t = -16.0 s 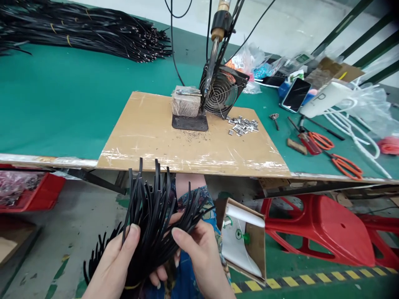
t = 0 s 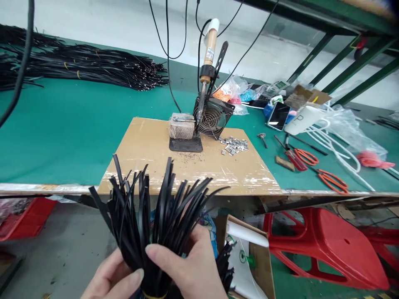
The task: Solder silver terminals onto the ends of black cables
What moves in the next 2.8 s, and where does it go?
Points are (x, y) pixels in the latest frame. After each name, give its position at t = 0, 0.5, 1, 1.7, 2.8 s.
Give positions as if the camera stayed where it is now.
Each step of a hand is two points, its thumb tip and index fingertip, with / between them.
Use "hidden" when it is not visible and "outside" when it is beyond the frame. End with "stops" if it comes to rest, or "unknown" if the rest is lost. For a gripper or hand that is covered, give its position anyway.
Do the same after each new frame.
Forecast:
bundle of black cables with yellow rubber band: (156, 253) (158, 254) (160, 254) (152, 256) (132, 253)
right hand: (145, 251)/(156, 225) (159, 230)/(162, 226) (176, 225)/(177, 225) (159, 228)/(163, 222) (150, 239)/(154, 235)

